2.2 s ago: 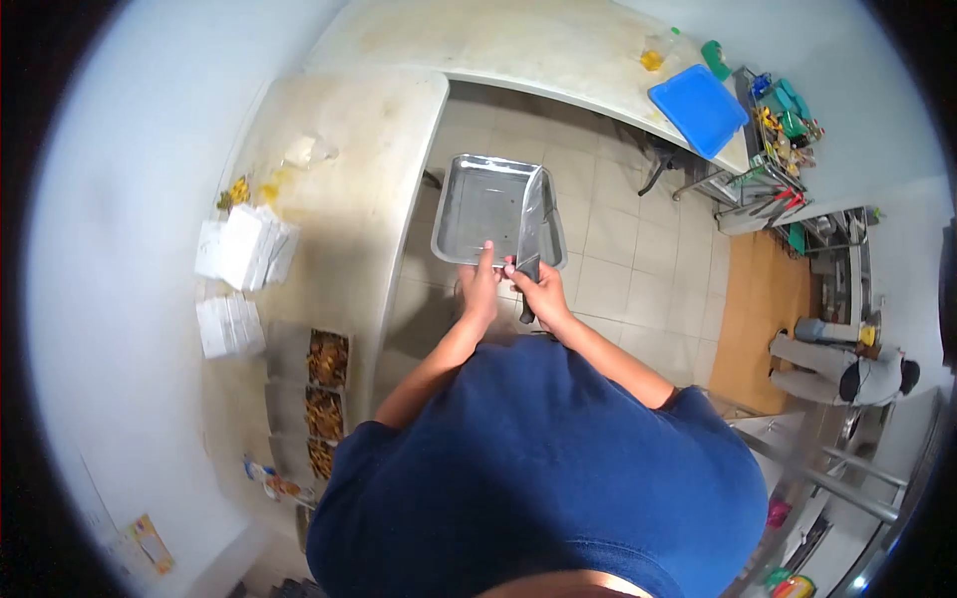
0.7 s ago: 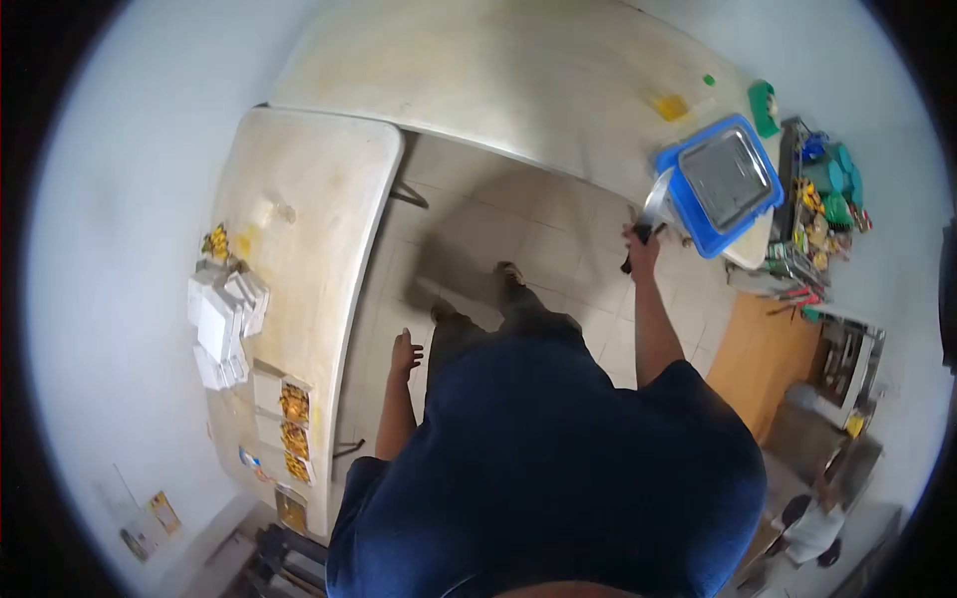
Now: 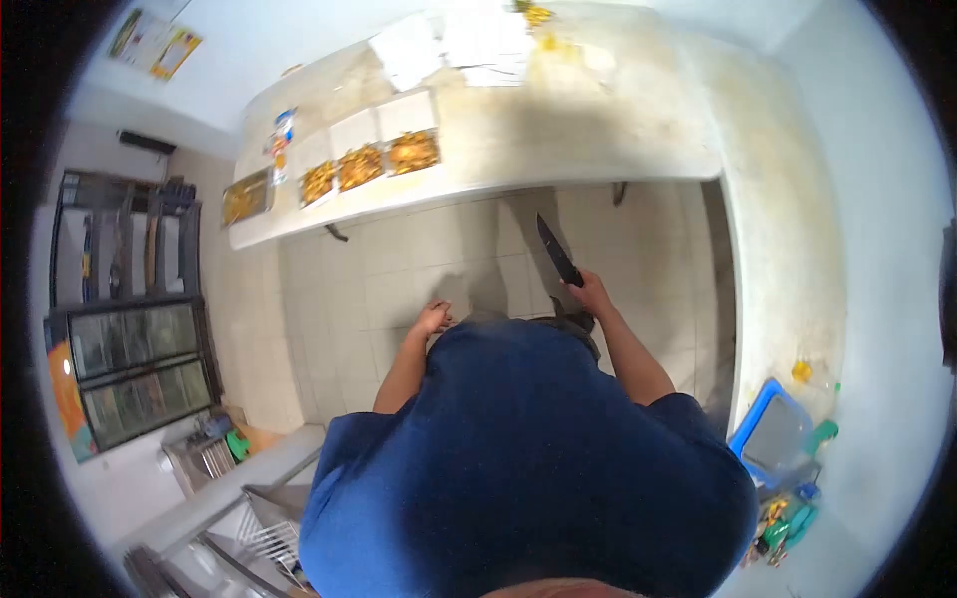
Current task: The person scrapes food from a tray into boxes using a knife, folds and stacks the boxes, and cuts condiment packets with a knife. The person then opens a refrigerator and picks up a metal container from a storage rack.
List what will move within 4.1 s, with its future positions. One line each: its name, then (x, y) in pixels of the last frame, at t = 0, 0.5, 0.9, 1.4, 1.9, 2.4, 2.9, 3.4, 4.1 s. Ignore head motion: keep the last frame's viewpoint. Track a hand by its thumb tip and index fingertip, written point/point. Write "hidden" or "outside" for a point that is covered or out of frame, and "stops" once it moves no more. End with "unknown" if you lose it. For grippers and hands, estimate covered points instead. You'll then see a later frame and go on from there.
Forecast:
black-handled kitchen knife: (559, 254) (416, 229) (475, 131) (469, 109) stops
left hand: (449, 302)/(447, 303) (382, 350)/(386, 351) (393, 300)/(386, 292) (352, 147)/(351, 138) (365, 105)/(366, 91) (384, 131)/(391, 108) (399, 158)/(397, 145) (392, 143)/(392, 138) (400, 146)/(390, 142)
right hand: (562, 284)/(568, 278) (439, 257)/(448, 253) (490, 161)/(497, 153) (466, 134)/(475, 114) (452, 104)/(454, 102) (442, 126)/(438, 106) (436, 144)/(443, 128) (438, 129)/(450, 146) (441, 140)/(455, 151)

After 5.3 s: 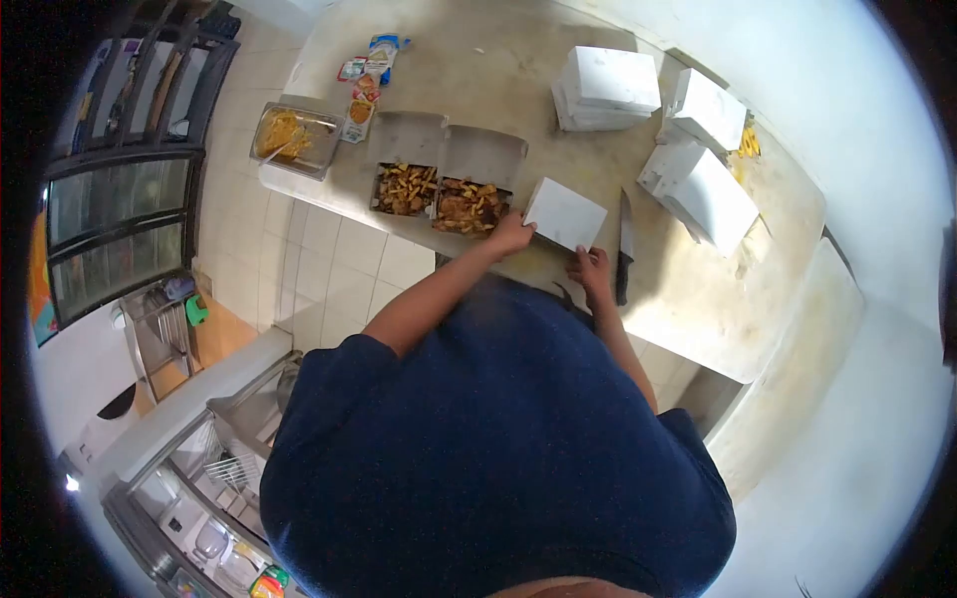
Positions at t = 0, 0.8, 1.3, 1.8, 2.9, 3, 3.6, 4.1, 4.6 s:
white takeaway box of chicken and fries: (474, 193) (474, 193) (474, 193) (474, 193) (474, 193) (474, 193) (475, 196) (486, 169) (491, 164)
left hand: (536, 226)/(526, 218) (551, 220)/(532, 217) (540, 222)/(532, 208) (545, 232)/(572, 214) (554, 244)/(564, 207) (555, 242)/(565, 207) (474, 136)/(480, 107) (481, 120)/(491, 108) (449, 163)/(461, 134)
right hand: (579, 246)/(585, 250) (592, 245)/(589, 250) (587, 246)/(593, 248) (587, 253)/(587, 216) (553, 248)/(574, 211) (553, 247)/(575, 209) (536, 229)/(548, 205) (544, 237)/(557, 215) (524, 184)/(542, 156)

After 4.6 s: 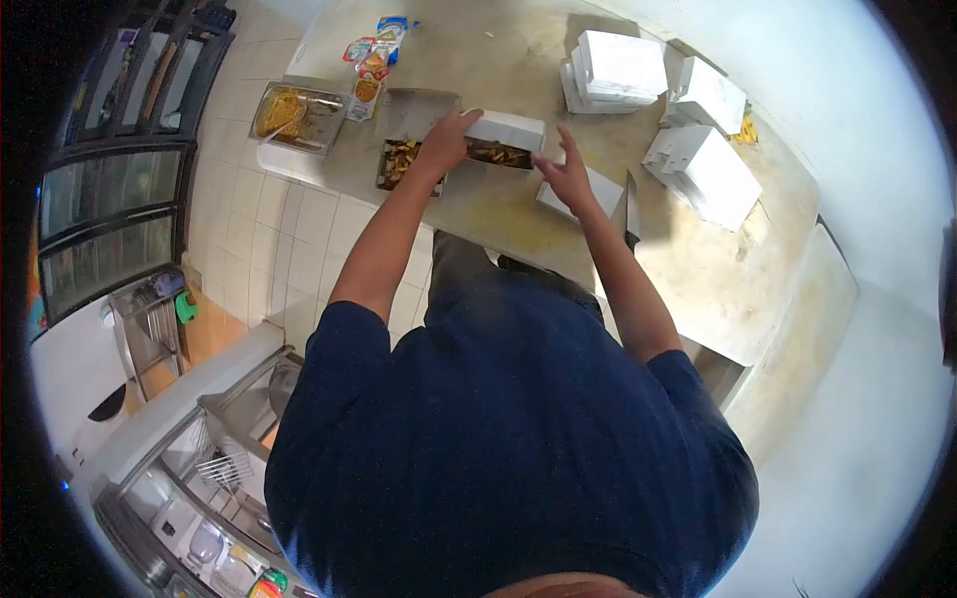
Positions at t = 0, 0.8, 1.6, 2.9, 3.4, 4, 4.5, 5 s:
white takeaway box of chicken and fries: (502, 141) (521, 120) stops
white takeaway box of chicken and fries: (405, 152) (405, 152) (405, 152) (405, 152) (405, 152) (414, 165) (428, 177) (429, 176)
left hand: (461, 138)/(474, 110) (479, 110)/(493, 87) (497, 135)/(476, 127) (510, 157)/(502, 119) (491, 122)/(501, 115) (367, 154)/(375, 129) (387, 175)/(383, 175) (384, 174)/(381, 180)
right hand: (538, 158)/(555, 132) (568, 107)/(565, 89) (544, 140)/(560, 129) (520, 154)/(519, 119) (512, 142)/(519, 116) (443, 162)/(442, 134) (438, 181)/(454, 183) (436, 186)/(448, 191)

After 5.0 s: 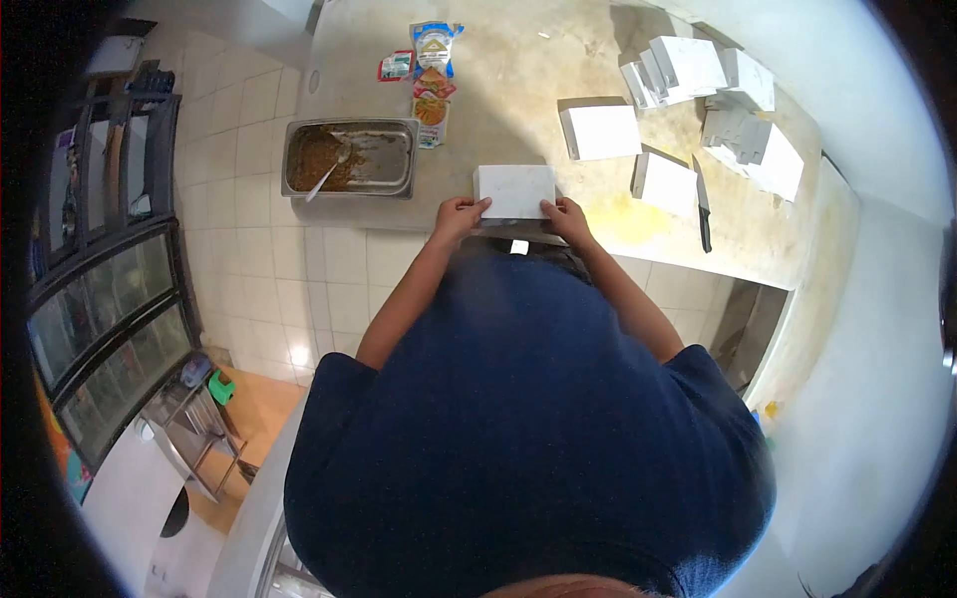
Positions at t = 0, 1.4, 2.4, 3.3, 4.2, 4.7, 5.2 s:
white takeaway box of chicken and fries: (665, 184) (665, 184) (625, 142) (546, 164) (506, 168) (506, 168) hidden
white takeaway box of chicken and fries: (601, 132) (601, 132) (613, 153) hidden (525, 162) (525, 162) hidden
white takeaway box of chicken and fries: (516, 191) (669, 189) (622, 125) (543, 152) (492, 167) stops
left hand: (490, 203)/(477, 208) (650, 199)/(642, 170) (611, 131)/(597, 123) (533, 150)/(513, 148) (497, 188)/(446, 161) (672, 119)/(624, 90) (682, 62)/(632, 60)
right hand: (541, 203)/(546, 204) (698, 204)/(699, 200) (660, 117)/(646, 118) (567, 136)/(554, 145) (619, 163)/(617, 157) (724, 99)/(707, 102) (717, 77)/(697, 70)

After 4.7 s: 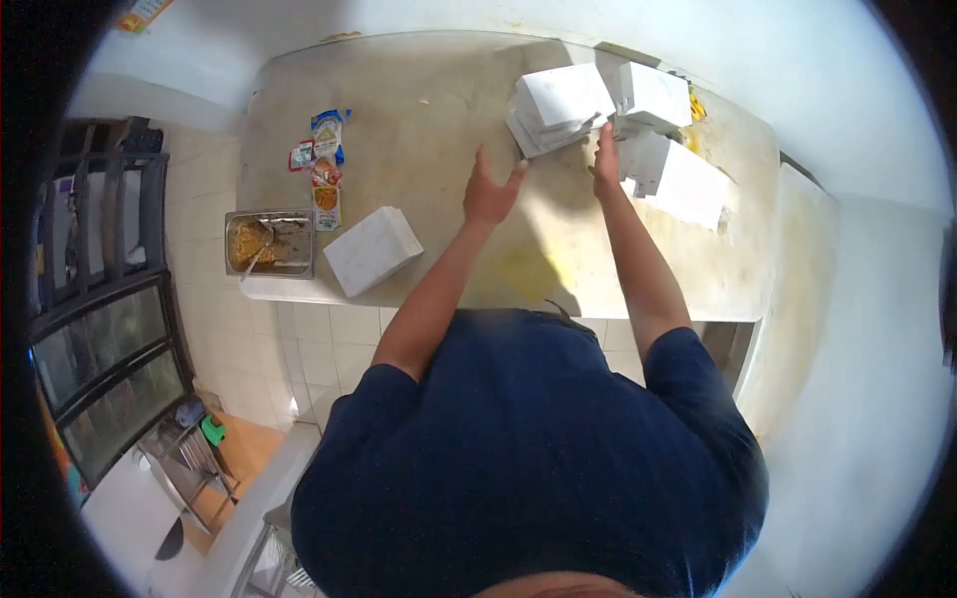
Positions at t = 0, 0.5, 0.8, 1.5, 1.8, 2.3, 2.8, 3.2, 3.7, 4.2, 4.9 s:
black-handled kitchen knife: (616, 243) (616, 243) (616, 243) (616, 243) (616, 243) (616, 243) (585, 229) (436, 182) (361, 147) (271, 144) (271, 144)
stack of empty white cartons: (561, 108) (557, 105) (554, 113) (669, 69) (682, 85) (673, 85) stops
orange and green condiment pouch: (326, 203) (326, 203) (326, 203) (326, 203) (326, 203) (326, 203) (326, 203) (326, 203) (326, 203) (329, 182) (337, 163)
left hand: (527, 169)/(480, 148) (552, 97)/(512, 108) (549, 98)/(532, 107) (672, 27)/(672, 42) (691, 66)/(671, 73) (588, 99)/(550, 64) (477, 275)/(471, 243) (309, 208)/(298, 190) (324, 195)/(311, 152) (317, 183)/(319, 171) (303, 159)/(289, 149)
right hand: (611, 126)/(605, 133) (612, 101)/(595, 99) (589, 119)/(575, 126) (721, 78)/(700, 83) (724, 96)/(711, 101) (782, 187)/(774, 174) (583, 267)/(595, 260) (460, 213)/(465, 217) (406, 178)/(420, 166) (329, 181)/(333, 145) (335, 164)/(336, 153)

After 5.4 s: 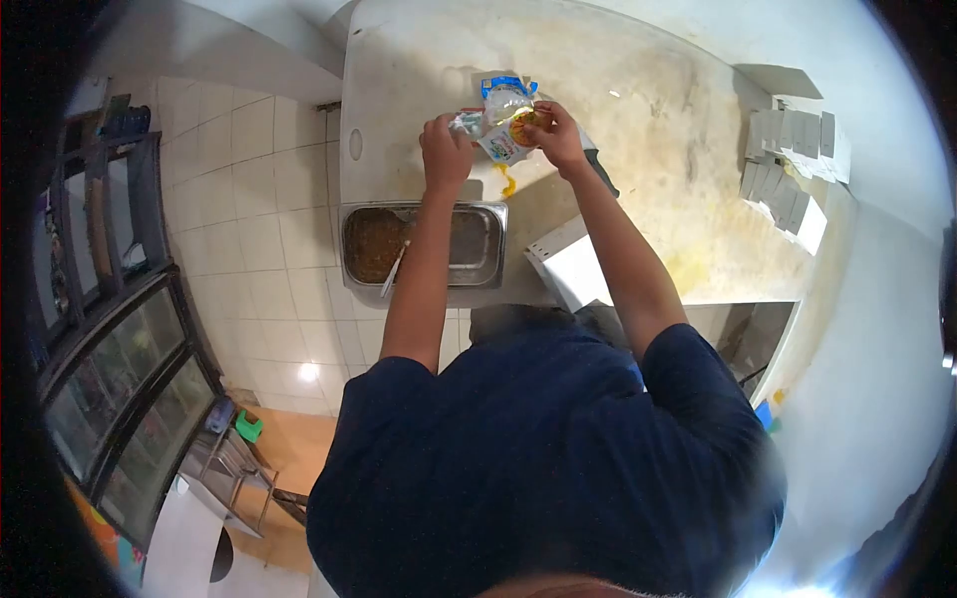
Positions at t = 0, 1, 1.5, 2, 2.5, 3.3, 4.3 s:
orange and green condiment pouch: (523, 129) (536, 150) (445, 162) (437, 165) (436, 180) (461, 170) (465, 206)
small red and yellow sachet: hidden (554, 157) (566, 151) (576, 168) stops
clear plastic bag: (502, 141) (502, 141) (502, 141) (516, 146) (534, 132) (561, 110) (561, 110)
left hand: (461, 131)/(453, 117) (533, 167)/(542, 156) (462, 163)/(456, 154) (440, 164)/(431, 160) (445, 181)/(434, 177) (464, 171)/(460, 167) (490, 215)/(479, 193)
right hand: (524, 129)/(534, 110) (554, 136)/(545, 139) (581, 148)/(582, 138) (513, 168)/(533, 120) (556, 121)/(572, 103) (509, 172)/(506, 144) (471, 254)/(475, 199)

